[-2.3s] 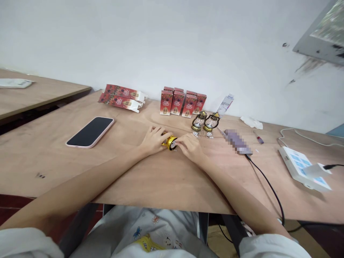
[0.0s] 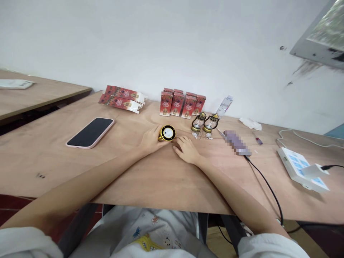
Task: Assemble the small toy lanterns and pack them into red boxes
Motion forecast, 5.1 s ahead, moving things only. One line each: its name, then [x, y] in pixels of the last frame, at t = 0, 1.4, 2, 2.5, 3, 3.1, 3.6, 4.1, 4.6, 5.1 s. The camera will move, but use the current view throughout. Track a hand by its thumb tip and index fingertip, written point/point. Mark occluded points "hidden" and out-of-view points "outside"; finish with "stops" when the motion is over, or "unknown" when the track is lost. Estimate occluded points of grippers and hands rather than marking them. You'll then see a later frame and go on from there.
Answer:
gold toy lantern: [166, 134] [157, 129] [158, 129] [158, 130] [158, 130] [160, 130] [162, 129] [161, 128] [163, 130] [163, 130]
thin wire lantern handle: [174, 145] [178, 145] [178, 141] [178, 137] [178, 143] [178, 144] [181, 131] [178, 134] stops
left hand: [170, 139]/[164, 132] [159, 122]/[160, 127] [158, 122]/[160, 127] [159, 122]/[160, 126] [162, 127]/[160, 124] [163, 128]/[161, 124] [161, 125]/[158, 125] [159, 123]/[158, 124] [159, 124]/[162, 125] [159, 123]/[162, 124]
right hand: [174, 147]/[172, 142] [183, 145]/[176, 145] [185, 143]/[179, 142] [181, 139]/[181, 140] [177, 141]/[178, 140] [177, 140]/[179, 140] [184, 130]/[184, 131] [181, 137]/[179, 139] stops

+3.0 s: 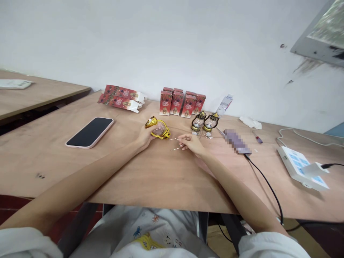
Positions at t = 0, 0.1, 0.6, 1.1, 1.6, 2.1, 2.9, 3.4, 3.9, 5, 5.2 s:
thin wire lantern handle: [178, 143] [178, 143] [181, 130] [178, 133] [179, 133] [179, 133] [179, 134] [177, 134] [177, 134] [177, 138] [177, 139]
right hand: [177, 141]/[178, 139] [177, 140]/[179, 140] [184, 129]/[183, 131] [181, 136]/[179, 139] [181, 136]/[180, 139] [180, 138]/[178, 140] [180, 137]/[179, 140] [178, 140]/[177, 142] [178, 141]/[176, 143] [177, 142]/[176, 145] [176, 143]/[177, 146]

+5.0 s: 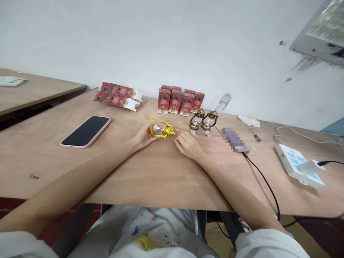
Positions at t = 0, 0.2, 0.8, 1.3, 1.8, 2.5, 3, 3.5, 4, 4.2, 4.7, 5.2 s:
right hand: [176, 141]/[174, 144] [175, 142]/[175, 145] [175, 142]/[175, 144] [174, 143]/[175, 144] [174, 141]/[177, 144] [177, 138]/[175, 129] [175, 139]/[173, 140] stops

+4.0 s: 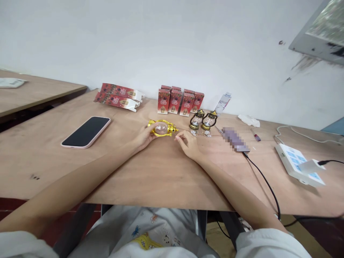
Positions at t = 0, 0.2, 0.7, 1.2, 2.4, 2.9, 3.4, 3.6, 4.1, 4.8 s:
gold toy lantern: [162, 128] [162, 128] [162, 128] [162, 128] [164, 125] [171, 130] [182, 132] stops
thin wire lantern handle: [177, 133] [177, 133] [177, 133] [177, 133] [168, 130] [169, 134] [177, 134] stops
red cardboard box with white flaps: [118, 101] [118, 101] [118, 101] [118, 101] [118, 101] [118, 101] [118, 101] [117, 101] [132, 111] [152, 130]
left hand: [159, 123]/[160, 124] [159, 122]/[160, 122] [159, 123]/[160, 122] [158, 122]/[159, 122] [165, 134]/[158, 128] [171, 141]/[168, 130] [151, 128]/[148, 121] [138, 118]/[135, 114] [143, 124]/[142, 111] [159, 147]/[159, 139]
right hand: [177, 137]/[176, 140] [176, 138]/[176, 140] [176, 138]/[175, 141] [175, 139]/[175, 142] [170, 147]/[162, 141] [173, 138]/[177, 127] [176, 134]/[182, 129] [179, 133]/[186, 125] [167, 151]/[162, 144] [167, 149]/[165, 154]

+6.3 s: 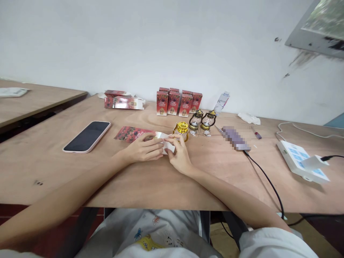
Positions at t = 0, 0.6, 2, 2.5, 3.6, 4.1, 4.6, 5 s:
left hand: [162, 154]/[162, 152] [158, 154]/[163, 142] [159, 153]/[160, 150] [161, 156]/[162, 151] [158, 154]/[160, 143] [158, 154]/[161, 146] [157, 152]/[160, 146] [160, 159]/[162, 149]
right hand: [169, 148]/[164, 140] [170, 148]/[169, 142] [164, 151]/[163, 141] [164, 152]/[167, 146] [165, 148]/[172, 149] [164, 150]/[167, 146] [168, 148]/[165, 144] [164, 151]/[167, 150]

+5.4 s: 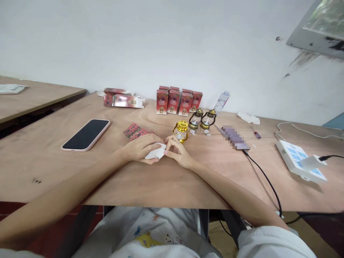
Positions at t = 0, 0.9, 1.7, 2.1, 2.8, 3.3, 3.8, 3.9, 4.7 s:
right hand: [163, 152]/[168, 153] [160, 153]/[167, 153] [159, 150]/[166, 151] [162, 149]/[165, 149] [164, 149]/[165, 146] [162, 150]/[168, 150] [160, 149]/[168, 150] [160, 149]/[168, 150] [160, 153]/[162, 134]

